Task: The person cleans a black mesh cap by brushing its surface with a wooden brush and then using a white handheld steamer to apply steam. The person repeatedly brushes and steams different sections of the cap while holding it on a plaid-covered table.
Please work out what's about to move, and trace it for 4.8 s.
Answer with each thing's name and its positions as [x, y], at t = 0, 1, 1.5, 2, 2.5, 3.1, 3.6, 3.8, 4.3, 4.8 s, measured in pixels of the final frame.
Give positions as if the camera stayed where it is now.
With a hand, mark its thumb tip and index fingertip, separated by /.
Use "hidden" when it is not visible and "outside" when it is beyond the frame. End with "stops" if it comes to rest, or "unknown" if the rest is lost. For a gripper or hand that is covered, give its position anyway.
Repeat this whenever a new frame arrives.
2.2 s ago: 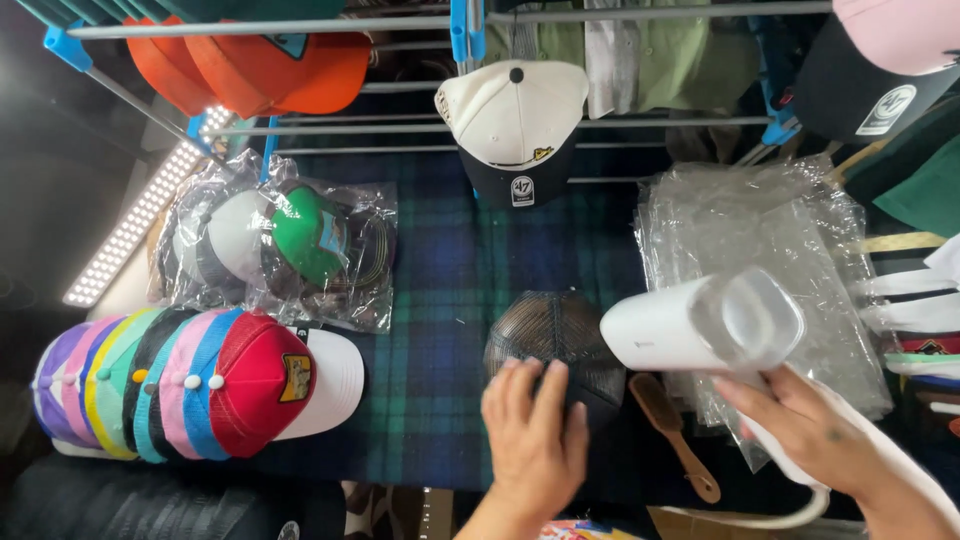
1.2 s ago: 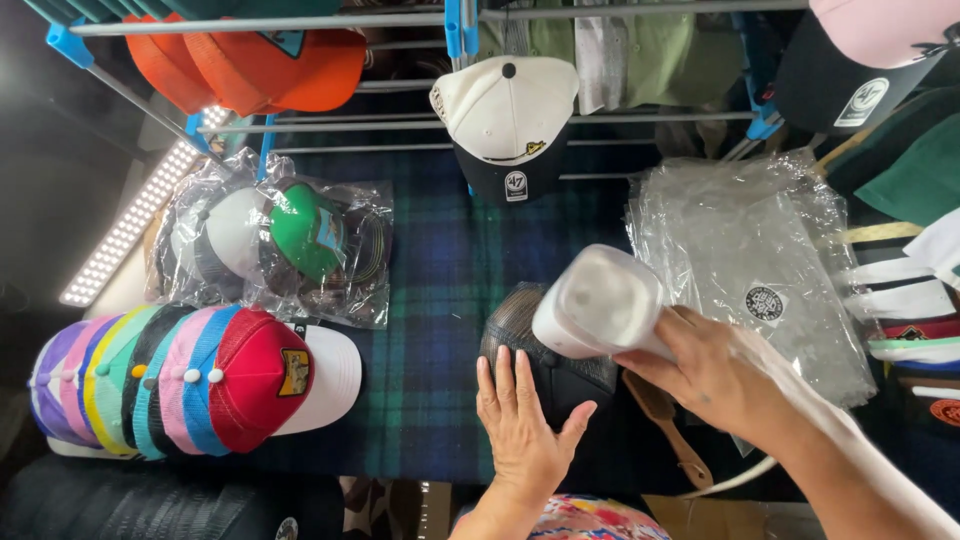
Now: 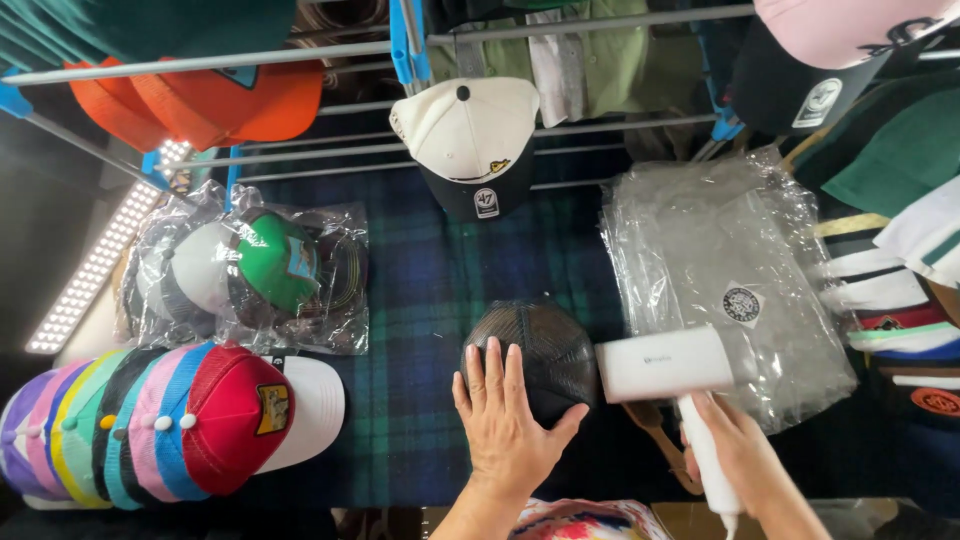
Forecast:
white handheld steamer: [672, 363] [596, 254] [663, 353] [657, 363] [675, 384] [621, 351] [677, 374] [677, 387] [588, 260] [625, 287]
left hand: [583, 404]/[512, 347] [522, 392]/[501, 337] stops
right hand: [693, 395]/[678, 421] [626, 274]/[629, 283] [690, 383]/[676, 391] [676, 387]/[661, 419] [703, 420]/[680, 427] [641, 423]/[660, 379] [697, 414]/[692, 442] [696, 420]/[679, 442] [610, 295]/[614, 265] [651, 295]/[669, 329]

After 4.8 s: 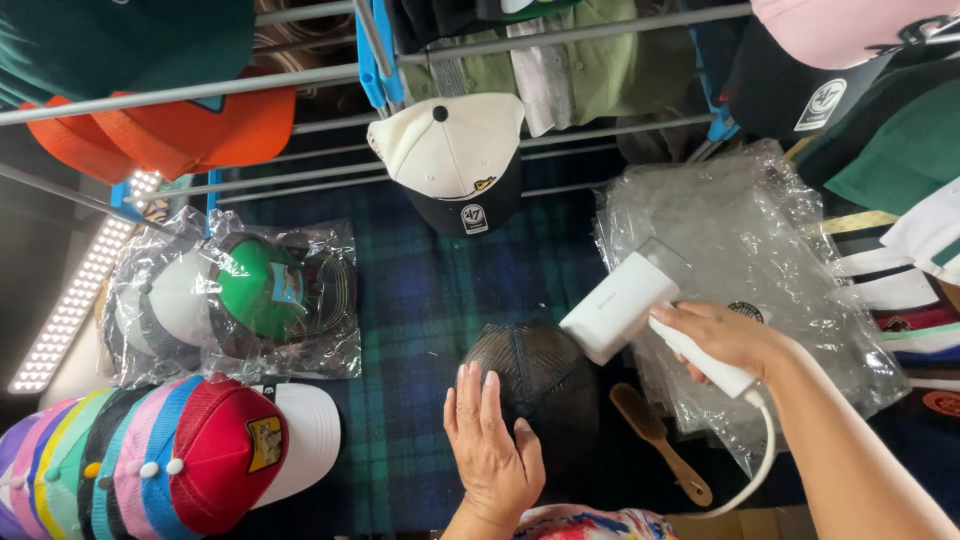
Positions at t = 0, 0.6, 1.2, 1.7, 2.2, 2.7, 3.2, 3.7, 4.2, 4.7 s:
white handheld steamer: [624, 303] [668, 366] [622, 372] [647, 339] [478, 353] [492, 340] [506, 341] [427, 302] [399, 350] [401, 408]
black mesh cap: [531, 396] [533, 403] [526, 405] [523, 418] [532, 428] [524, 443] [524, 438] [522, 420] [513, 417] [513, 416]
left hand: [518, 425]/[493, 376] [517, 423]/[491, 376] [521, 419]/[489, 376] [512, 418]/[478, 377] [503, 429]/[479, 409] [464, 404]/[445, 377] [463, 401]/[450, 366] [392, 344]/[387, 340] [385, 398]/[381, 394] [405, 447]/[400, 457]
right hand: [652, 312]/[671, 346] [694, 402]/[682, 436] [650, 431]/[660, 400] [671, 385]/[678, 362] [527, 504]/[503, 455] [532, 450]/[531, 424] [534, 452]/[531, 426] [533, 442]/[542, 421] [545, 377]/[549, 328] [547, 373]/[549, 326]

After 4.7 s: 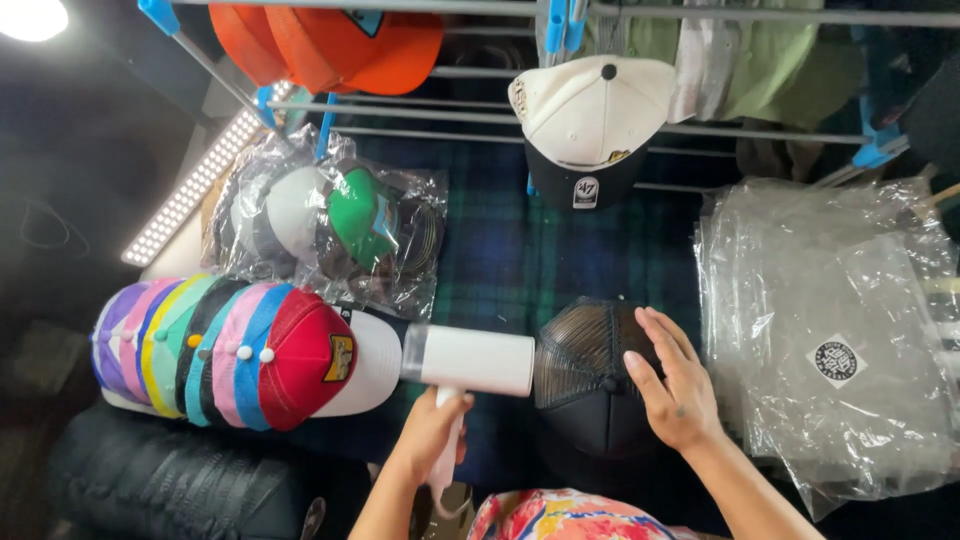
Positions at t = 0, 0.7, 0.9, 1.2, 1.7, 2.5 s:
white handheld steamer: [470, 360] [564, 336] [558, 334] [469, 374] [518, 271] [634, 307]
black mesh cap: [603, 386] [600, 407] [595, 409] [606, 389] [602, 381] [617, 407]
left hand: [468, 397]/[460, 406] [523, 391]/[503, 367] [524, 392]/[501, 364] [471, 418]/[461, 418] [494, 299]/[497, 299] [588, 363]/[556, 343]
right hand: [633, 357]/[640, 313] [635, 354]/[639, 314] [637, 353]/[640, 313] [639, 355]/[640, 314] [645, 356]/[647, 315] [728, 405]/[711, 392]

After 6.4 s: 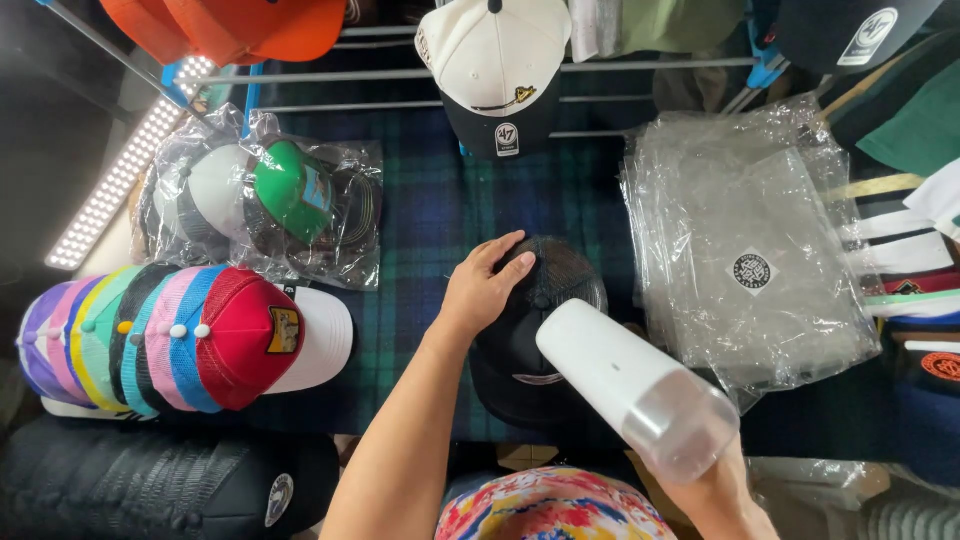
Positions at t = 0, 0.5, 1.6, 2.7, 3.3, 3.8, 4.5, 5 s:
white handheld steamer: [633, 386] [687, 342] [466, 399] [468, 410] [432, 420] [589, 435] [470, 426] [614, 427]
left hand: [533, 255]/[524, 233] [531, 338]/[514, 369] [481, 434]/[449, 368] [502, 441]/[490, 413] [418, 462]/[404, 426] [548, 453]/[535, 446] [439, 432]/[425, 427] [578, 448]/[556, 425]
right hand: [638, 537]/[681, 466] [666, 401]/[640, 383] [547, 306]/[563, 300] [550, 282]/[544, 250] [616, 302]/[614, 283] [616, 366]/[575, 373] [605, 364]/[576, 357] [613, 362]/[583, 384]

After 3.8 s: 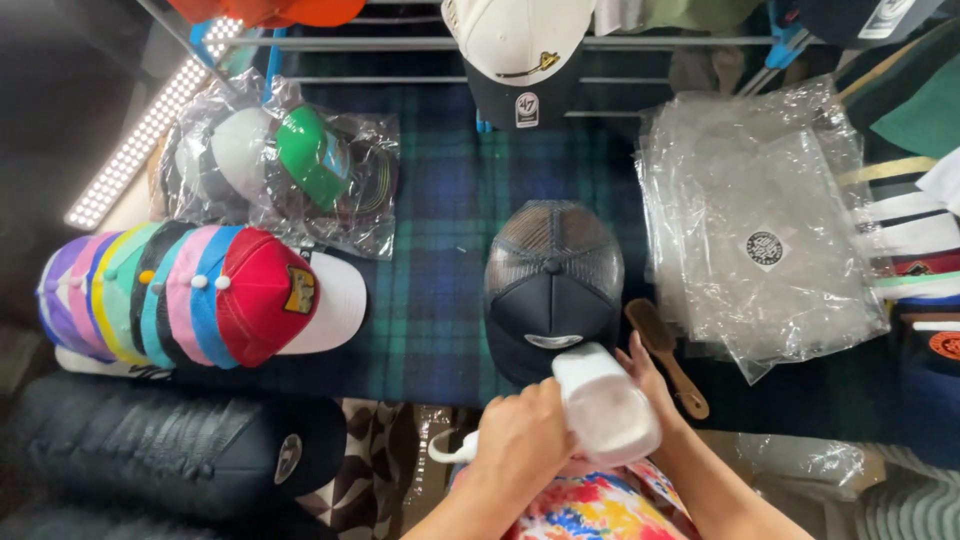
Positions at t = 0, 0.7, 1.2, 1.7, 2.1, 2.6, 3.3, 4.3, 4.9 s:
white handheld steamer: [603, 402] [484, 392] [627, 394] [475, 386] [565, 408] [557, 393] [661, 242] [432, 254] [417, 267]
black mesh cap: [554, 289] [556, 297] [554, 294] [555, 298] [553, 292] [556, 287] [536, 253] [559, 274] [559, 274]
left hand: [561, 419]/[549, 411] [453, 398]/[440, 392] [591, 416]/[570, 391] [445, 394]/[433, 391] [525, 417]/[516, 410] [539, 418]/[518, 404] [608, 272]/[580, 263] [443, 280]/[440, 289] [769, 214]/[683, 169]
right hand: [627, 343]/[586, 350] [617, 340]/[588, 334] [624, 339]/[594, 361] [615, 342]/[586, 337] [617, 341]/[589, 340] [628, 344]/[619, 338] [587, 349]/[611, 317] [638, 340]/[638, 320] [828, 319]/[793, 315]

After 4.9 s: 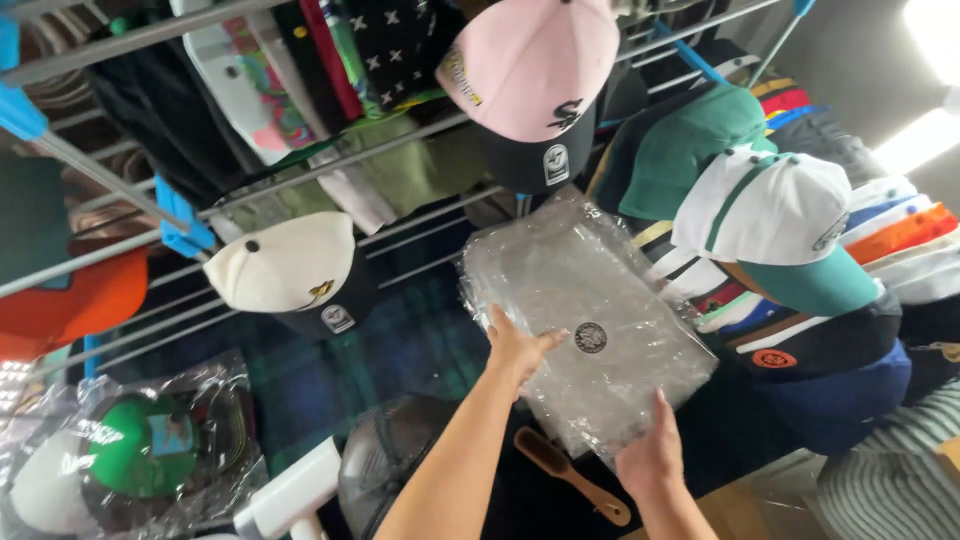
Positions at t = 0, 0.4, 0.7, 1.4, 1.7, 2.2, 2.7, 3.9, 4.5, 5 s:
black mesh cap: [393, 465] [393, 465] [393, 465] [387, 497] [409, 497] stops
wooden brush: [570, 474] [570, 474] [565, 472] [454, 490] [368, 513] [351, 535] [390, 401] [395, 428] [425, 483] [459, 477]
stack of clear plastic bags: [585, 322] [585, 309] [574, 313] [492, 369] stops
left hand: [561, 328]/[486, 304] [561, 321]/[528, 274] [510, 325]/[488, 284] outside/[400, 521] outside/[428, 524] outside/[437, 526] outside/[450, 520] outside/[452, 522] stops
right hand: [657, 391]/[638, 387] [633, 368]/[656, 393] [590, 473]/[599, 448] [516, 507]/[506, 456] [447, 491]/[416, 462] [429, 503]/[401, 474] [442, 409]/[438, 380] [456, 445]/[453, 407] [486, 493]/[484, 465] [512, 496]/[509, 474]

